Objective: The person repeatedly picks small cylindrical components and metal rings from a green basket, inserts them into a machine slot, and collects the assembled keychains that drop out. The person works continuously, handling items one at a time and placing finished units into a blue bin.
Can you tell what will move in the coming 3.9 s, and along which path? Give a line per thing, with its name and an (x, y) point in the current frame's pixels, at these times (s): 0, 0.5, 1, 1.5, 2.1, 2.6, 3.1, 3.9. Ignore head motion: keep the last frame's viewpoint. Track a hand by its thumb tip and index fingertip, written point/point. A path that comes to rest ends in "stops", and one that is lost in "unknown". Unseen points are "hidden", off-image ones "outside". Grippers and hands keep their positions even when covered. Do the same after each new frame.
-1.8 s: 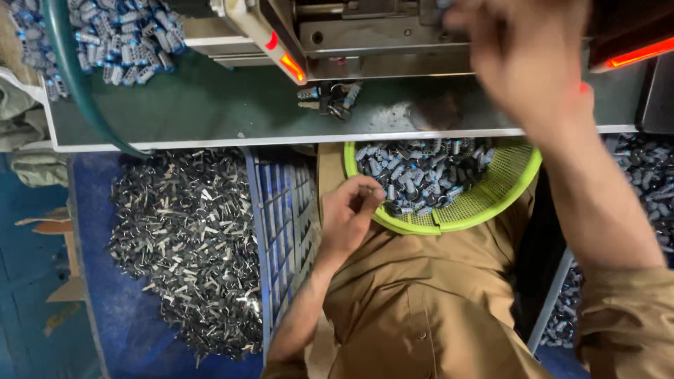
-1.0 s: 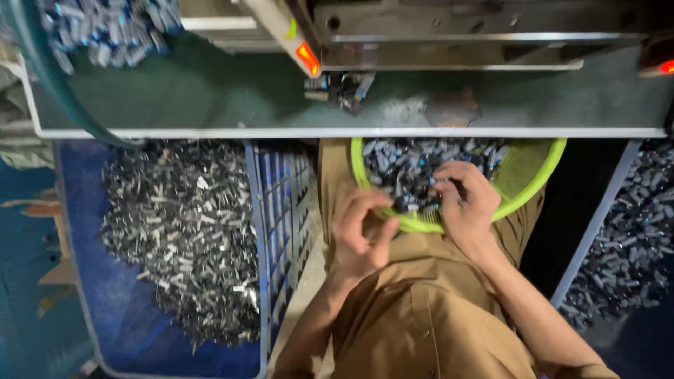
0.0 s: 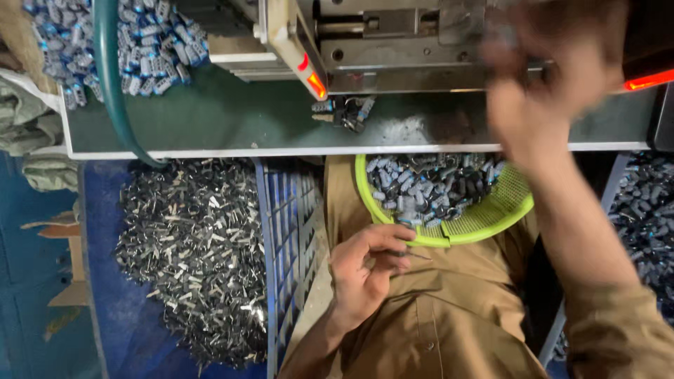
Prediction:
grey and blue lock cylinder: (500, 32) (475, 20) hidden hidden hidden hidden hidden hidden
black-headed key with ring: hidden hidden hidden hidden hidden hidden (462, 234) (443, 249)
left hand: (395, 251)/(396, 245) (376, 245)/(399, 247) (431, 228)/(426, 216) (418, 288)/(423, 272) (439, 214)/(435, 206) (456, 207)/(463, 198) (473, 233)/(467, 223) (450, 249)/(454, 247)
right hand: (493, 53)/(507, 54) (512, 52)/(499, 48) (458, 213)/(463, 208) (457, 217)/(469, 208) (570, 63)/(571, 74) (490, 207)/(501, 185) (484, 228)/(486, 219) (617, 40)/(604, 41)

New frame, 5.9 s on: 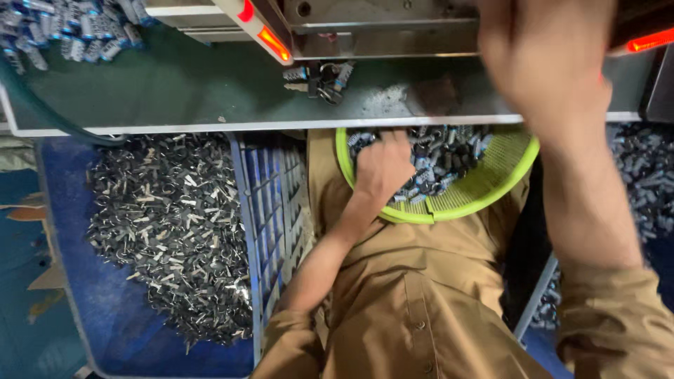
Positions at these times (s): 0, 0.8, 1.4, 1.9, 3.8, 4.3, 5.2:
grey and blue lock cylinder: hidden (414, 164) (520, 10) hidden hidden hidden hidden
black-headed key with ring: hidden (392, 170) (380, 177) hidden hidden hidden hidden
grey and blue lock cylinder: hidden hidden hidden hidden hidden (430, 189) (454, 167)
black-headed key with ring: hidden hidden hidden hidden hidden (407, 197) (394, 203)
left hand: (409, 148)/(400, 137) (408, 173)/(402, 156) (382, 181)/(387, 172) (370, 182)/(381, 190) (405, 155)/(405, 155) (410, 201)/(409, 183) (386, 213)/(385, 202)
right hand: (502, 21)/(492, 25) (427, 170)/(428, 165) outside/(523, 2) (453, 129)/(449, 89) (530, 18)/(529, 19) (425, 191)/(427, 182) (459, 165)/(470, 148)

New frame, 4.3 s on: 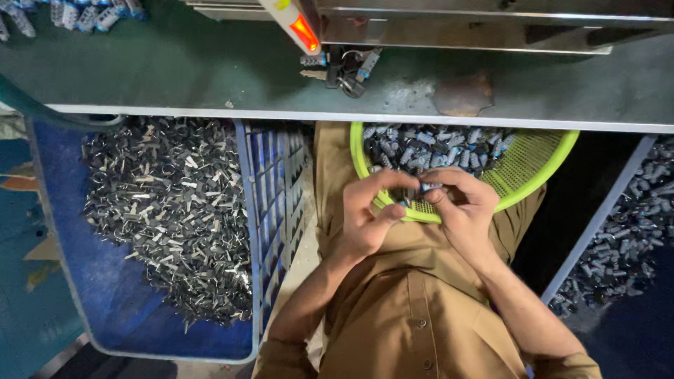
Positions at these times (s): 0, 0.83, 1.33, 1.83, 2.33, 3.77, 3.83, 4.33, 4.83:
grey and blue lock cylinder: (430, 186) (458, 165) hidden hidden hidden hidden hidden hidden hidden
black-headed key with ring: (404, 195) (389, 204) (386, 216) (379, 209) hidden hidden hidden hidden hidden
left hand: (407, 200)/(408, 181) (380, 214)/(380, 203) (414, 212)/(409, 214) (407, 207)/(406, 212) (417, 191)/(415, 182) (424, 148)/(433, 136) (420, 148)/(433, 135) (413, 144)/(426, 118) (431, 143)/(434, 131)
right hand: (424, 187)/(427, 178) (464, 163)/(476, 146) outside (506, 132)/(494, 96) (442, 181)/(457, 170) unknown

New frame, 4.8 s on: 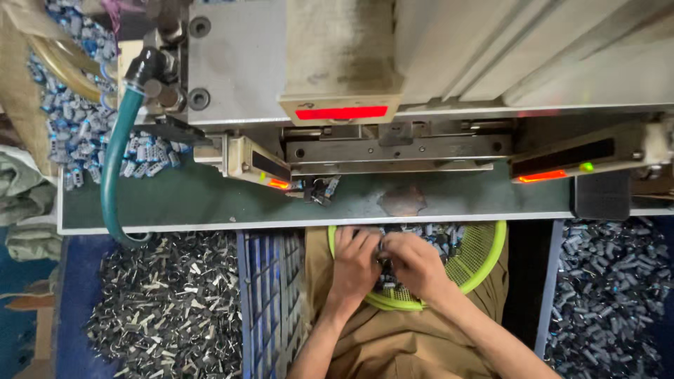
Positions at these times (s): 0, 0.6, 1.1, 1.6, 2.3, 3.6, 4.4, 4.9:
grey and blue lock cylinder: (381, 246) (401, 126) (423, 126) (423, 126) hidden hidden hidden hidden
black-headed key with ring: hidden (381, 271) (376, 293) hidden hidden hidden hidden hidden
grey and blue lock cylinder: hidden hidden hidden hidden hidden hidden (407, 286) (447, 251)
left hand: (379, 248)/(378, 239) (378, 265)/(382, 264) (355, 296)/(355, 295) (330, 299)/(348, 292) (364, 270)/(361, 262) (367, 291)/(372, 285) (388, 292)/(384, 287) (196, 331)/(229, 331)
right hand: (402, 253)/(392, 245) (422, 124)/(412, 124) (390, 286)/(388, 278) (374, 244)/(378, 234) (392, 255)/(382, 239) (442, 130)/(432, 133) (421, 284)/(432, 272) (441, 240)/(457, 238)

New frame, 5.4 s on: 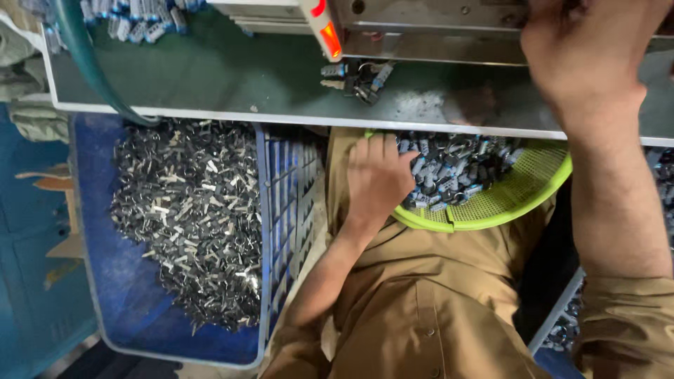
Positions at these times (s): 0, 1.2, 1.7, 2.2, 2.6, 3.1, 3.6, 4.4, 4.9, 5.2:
grey and blue lock cylinder: hidden hidden hidden hidden (443, 198) (604, 62) hidden hidden hidden hidden
black-headed key with ring: hidden hidden hidden hidden (411, 204) (397, 211) hidden hidden hidden hidden
grey and blue lock cylinder: hidden hidden hidden hidden hidden hidden hidden hidden (448, 165) (465, 199)
left hand: (410, 155)/(393, 149) (414, 211)/(424, 201) (372, 215)/(393, 224) (402, 219)/(400, 223) (422, 209)/(418, 197) (414, 212)/(414, 202) (407, 160)/(407, 152) (363, 189)/(363, 178) (371, 207)/(365, 195) (439, 206)/(436, 192)
right hand: outside/(558, 5) (452, 187)/(461, 178) outside (444, 201)/(438, 163) (447, 202)/(473, 190) (574, 68)/(581, 74) unknown

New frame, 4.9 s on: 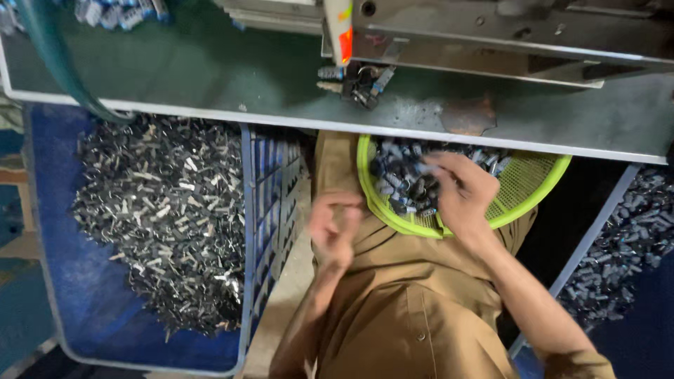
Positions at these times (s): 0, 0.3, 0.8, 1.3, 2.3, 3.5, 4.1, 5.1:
grey and blue lock cylinder: (425, 167) (441, 201) (457, 193) (478, 166) hidden hidden hidden hidden
black-headed key with ring: hidden (410, 203) (404, 232) hidden hidden hidden hidden hidden
grey and blue lock cylinder: hidden hidden hidden hidden hidden hidden (444, 215) (493, 187)
black-headed key with ring: hidden hidden hidden hidden hidden hidden (428, 217) (412, 225)
left hand: (351, 207)/(345, 195) (416, 208)/(414, 194) (423, 225)/(420, 216) (361, 201)/(379, 219) (404, 219)/(398, 206) (422, 176)/(416, 170) (430, 210)/(429, 204) (406, 221)/(408, 215)
right hand: (439, 167)/(431, 159) (450, 197)/(455, 193) (457, 201)/(469, 187) (481, 156)/(507, 156) (427, 213)/(437, 208) (580, 87)/(574, 74) (436, 225)/(444, 194) (491, 183)/(518, 176)

